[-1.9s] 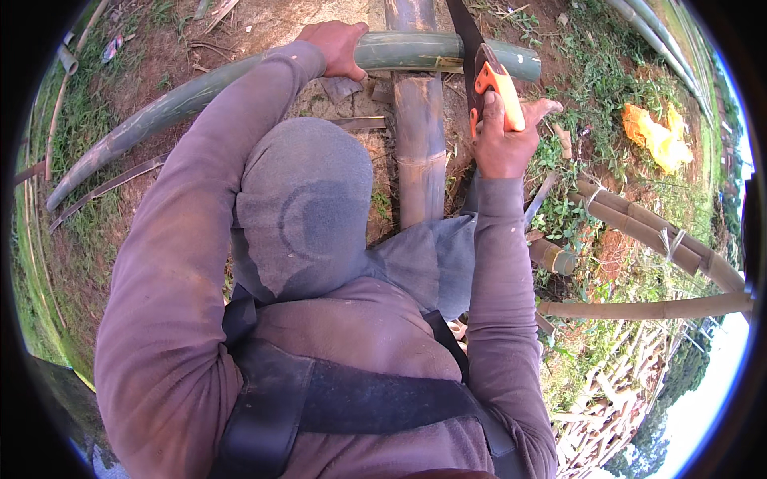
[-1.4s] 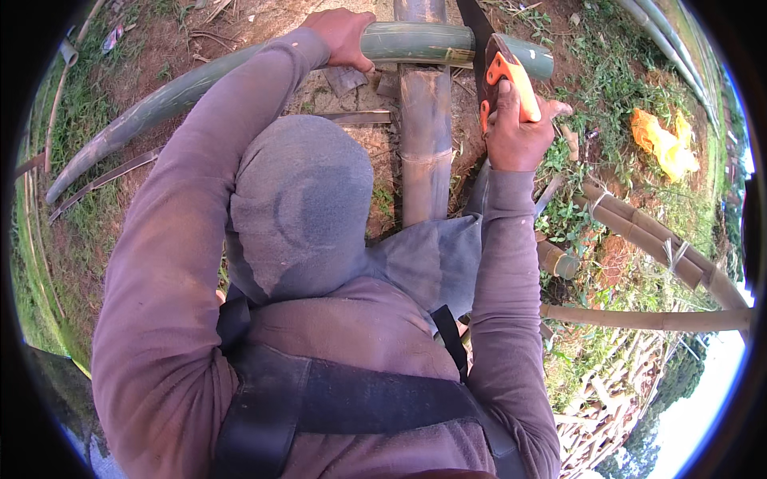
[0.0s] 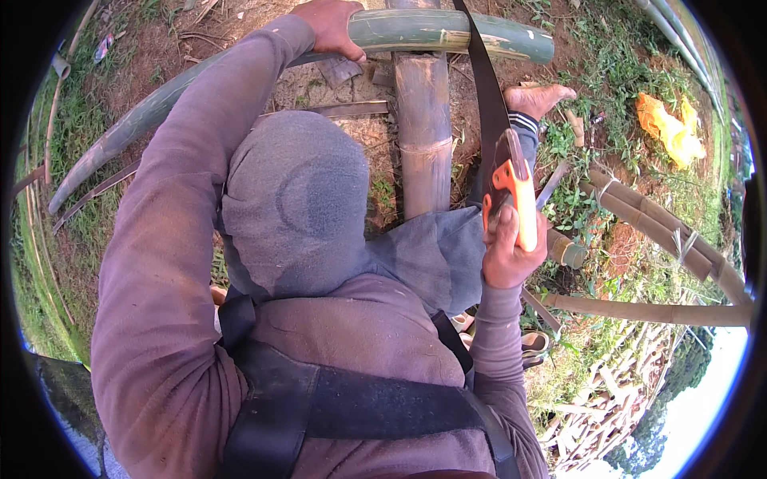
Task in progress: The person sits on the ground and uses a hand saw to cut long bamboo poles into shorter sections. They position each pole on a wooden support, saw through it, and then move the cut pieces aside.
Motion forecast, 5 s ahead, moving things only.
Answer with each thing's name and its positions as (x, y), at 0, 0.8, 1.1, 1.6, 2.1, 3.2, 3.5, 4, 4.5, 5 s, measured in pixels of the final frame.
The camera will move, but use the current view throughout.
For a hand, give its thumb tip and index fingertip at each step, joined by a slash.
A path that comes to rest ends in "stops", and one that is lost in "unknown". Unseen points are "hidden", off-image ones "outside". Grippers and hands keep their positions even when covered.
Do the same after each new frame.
hand saw with orange handle: (495, 126) (497, 129) (484, 49) (510, 163) (498, 129) (487, 72) (486, 103) (496, 164) (480, 53) (493, 147)
green bamboo pole: (216, 72) (225, 69) (230, 64) (227, 65) (224, 70) (226, 67) (234, 66) (233, 64) (220, 63) (225, 66)
left hand: (353, 58)/(355, 18) (359, 61)/(358, 25) (365, 56)/(372, 7) (365, 54)/(373, 10) (364, 56)/(371, 12) (367, 50)/(373, 7) (370, 60)/(376, 15) (366, 59)/(373, 14) stops
right hand: (507, 201)/(510, 200) (518, 211)/(518, 211) (500, 88)/(506, 93) (536, 245)/(553, 213) (515, 196)/(525, 186) (503, 134)/(503, 142) (498, 168)/(500, 173) (502, 231)/(503, 229) (489, 107)/(492, 111) (503, 218)/(505, 222)

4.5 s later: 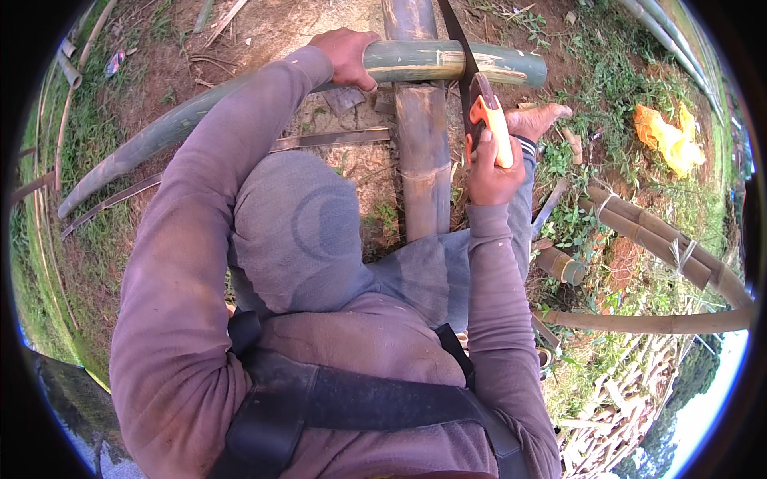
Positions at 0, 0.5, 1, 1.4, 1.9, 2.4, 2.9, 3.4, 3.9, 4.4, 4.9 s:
hand saw with orange handle: (473, 78) (487, 169) (475, 84) (476, 90) (474, 143) (470, 180) (458, 149) (509, 78) (493, 90) stops
green bamboo pole: (230, 91) (234, 93) (231, 86) (228, 88) (198, 104) (305, 77) (295, 76) (301, 78) (302, 78) (335, 57) (341, 62)
short green bamboo section: hidden hidden hidden hidden hidden hidden (465, 120) (465, 120) (460, 106) (460, 99) (456, 106)
left hand: (367, 85)/(374, 45) (365, 83)/(371, 44) (366, 83)/(375, 40) (372, 85)/(381, 47) (368, 82)/(379, 50) (365, 80)/(378, 53) (362, 78)/(373, 52) (364, 78)/(374, 34) (351, 87)/(355, 34) (352, 89)/(356, 32) (356, 88)/(356, 40)
right hand: (482, 131)/(486, 134) (497, 237)/(500, 240) (483, 155)/(487, 162) (483, 157)/(486, 165) (483, 214)/(485, 220) (469, 245)/(475, 243) (454, 212)/(461, 210) (487, 120)/(506, 113) (442, 124)/(472, 113) (442, 110)/(474, 101) (443, 106)/(477, 97)

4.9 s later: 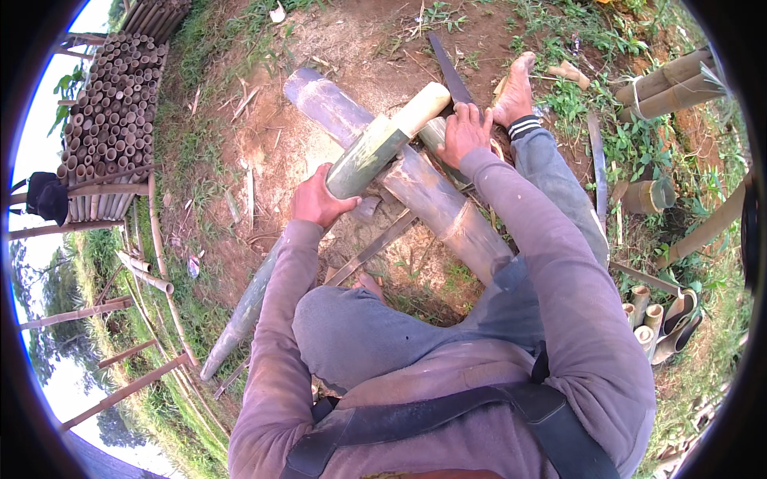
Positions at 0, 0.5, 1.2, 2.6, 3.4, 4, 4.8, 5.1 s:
green bamboo pole: (333, 192) (335, 189) (328, 187) (307, 216) stops
short green bamboo section: (443, 146) (435, 136) (524, 192) (609, 161) (578, 163) stops
small greenish cup: (662, 194) (662, 194) (662, 194) (662, 194) (662, 189) (616, 152) (602, 157) (611, 160)
left hand: (357, 201)/(330, 167) (357, 201)/(332, 168) (346, 188)/(320, 152) (328, 221)/(294, 197) stops
right hand: (436, 154)/(456, 120) (421, 151)/(447, 126) (549, 170)/(522, 153) (590, 165)/(626, 159) (652, 182)/(673, 194) (599, 156)/(625, 135) (582, 164)/(621, 146) (594, 160)/(625, 150)

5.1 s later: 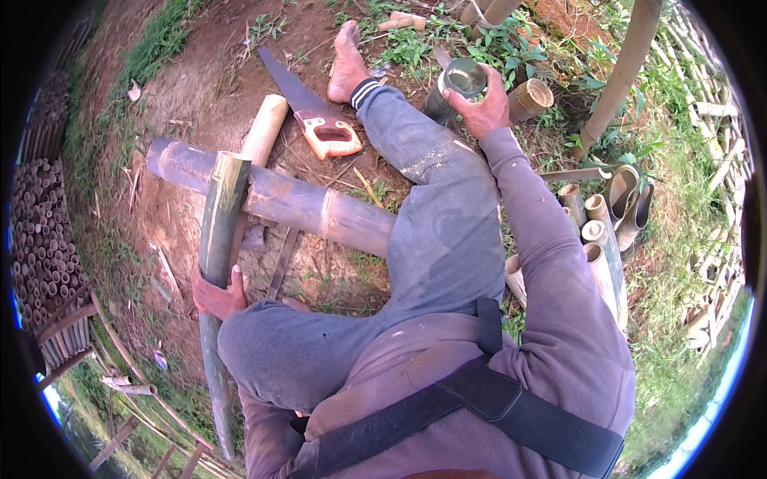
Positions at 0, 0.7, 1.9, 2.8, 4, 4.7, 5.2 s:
green bamboo pole: (213, 275) (214, 270) (216, 223) (214, 326) (292, 436) (358, 457) (358, 457)
short green bamboo section: (441, 102) (441, 102) (679, 187) hidden hidden hidden hidden
small greenish cup: (464, 80) (559, 86) (544, 88) stops
left hand: (233, 267)/(193, 264) (234, 267)/(193, 265) (226, 233)/(189, 228) (239, 315)/(208, 302) (284, 446)/(285, 431) (312, 419)/(301, 432) (303, 369)/(302, 366)
right hand: (447, 89)/(479, 64) (540, 77)/(572, 90) (712, 210)/(714, 199) (257, 152)/(269, 125) (198, 167)/(210, 153) (279, 272)/(276, 259) (344, 250)/(340, 238)

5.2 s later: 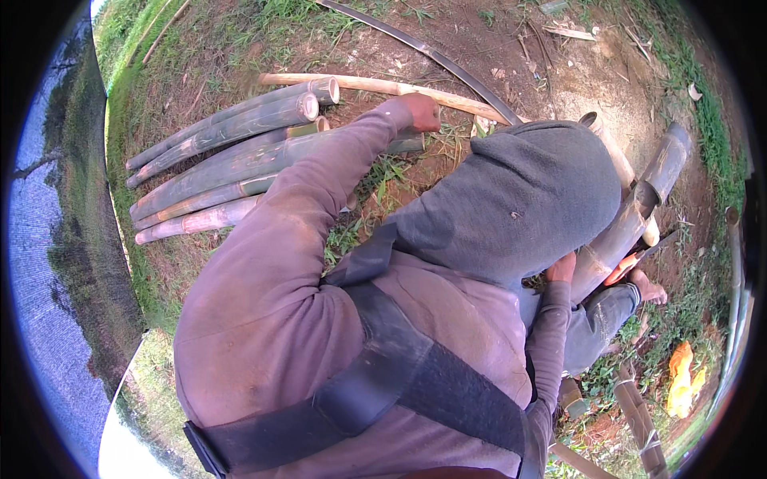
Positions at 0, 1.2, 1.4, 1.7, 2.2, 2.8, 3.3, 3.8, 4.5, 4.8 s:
hand saw with orange handle: (635, 259) (635, 259) (635, 259) (635, 259) (644, 254) (635, 251) (639, 256) (725, 198) (722, 272) (706, 303)
left hand: (435, 131)/(430, 124) (312, 90)/(292, 57) (394, 138)/(395, 99) (389, 135)/(384, 94) (420, 132)/(419, 103) (499, 156)/(488, 153) (560, 106)/(555, 129) (554, 130)/(541, 124) (536, 126)/(529, 113) (525, 122)/(519, 108)
right hand: (549, 241)/(553, 236) (530, 238)/(537, 241) (526, 235)/(532, 239) (540, 236)/(544, 237) (620, 253)/(619, 264) (591, 258)/(593, 273) (612, 258)/(614, 270) (707, 209)/(714, 218) (705, 291)/(707, 291) (681, 316)/(687, 322)

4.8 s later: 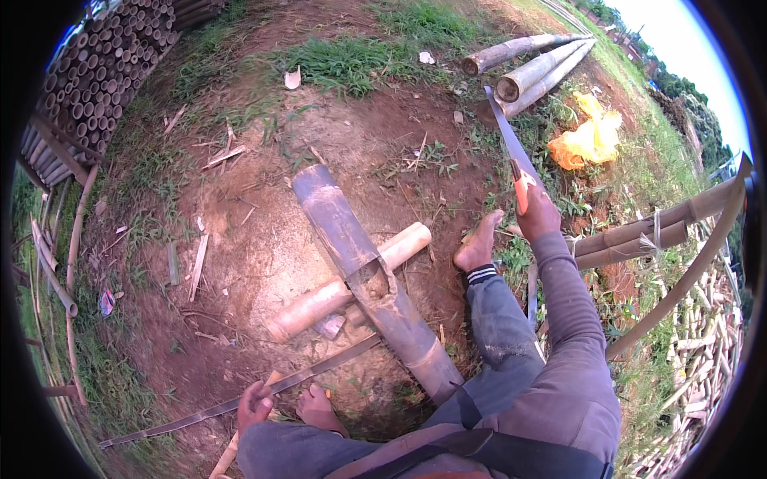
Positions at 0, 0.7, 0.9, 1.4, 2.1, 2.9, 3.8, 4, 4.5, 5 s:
hand saw with orange handle: (512, 146) (543, 253) (531, 266) hidden hidden (521, 270) (521, 270) (521, 270) (521, 270) hidden
long pale bamboo pole: (551, 79) (568, 104) (568, 104) (568, 104) (563, 124) (626, 226) (489, 365) (398, 287) (419, 236) (375, 281)
long grey-green bamboo pole: (545, 65) (548, 88) stops
left hand: (268, 400)/(258, 383) (280, 378)/(268, 364) (285, 366)/(273, 343) (265, 358)/(254, 342) (249, 373)/(240, 360) (473, 307)/(460, 295) (312, 405)/(314, 348) (187, 456)/(175, 395) (225, 435)/(201, 402) (208, 440)/(210, 433)
right hand: (518, 202)/(527, 191) (523, 298)/(534, 294) (508, 309)/(526, 300) (509, 162)/(499, 173) (557, 158)/(540, 153) (481, 352)/(437, 338) (422, 289)/(387, 272) (240, 393)/(239, 358) (339, 401)/(331, 387) (510, 163)/(493, 180)

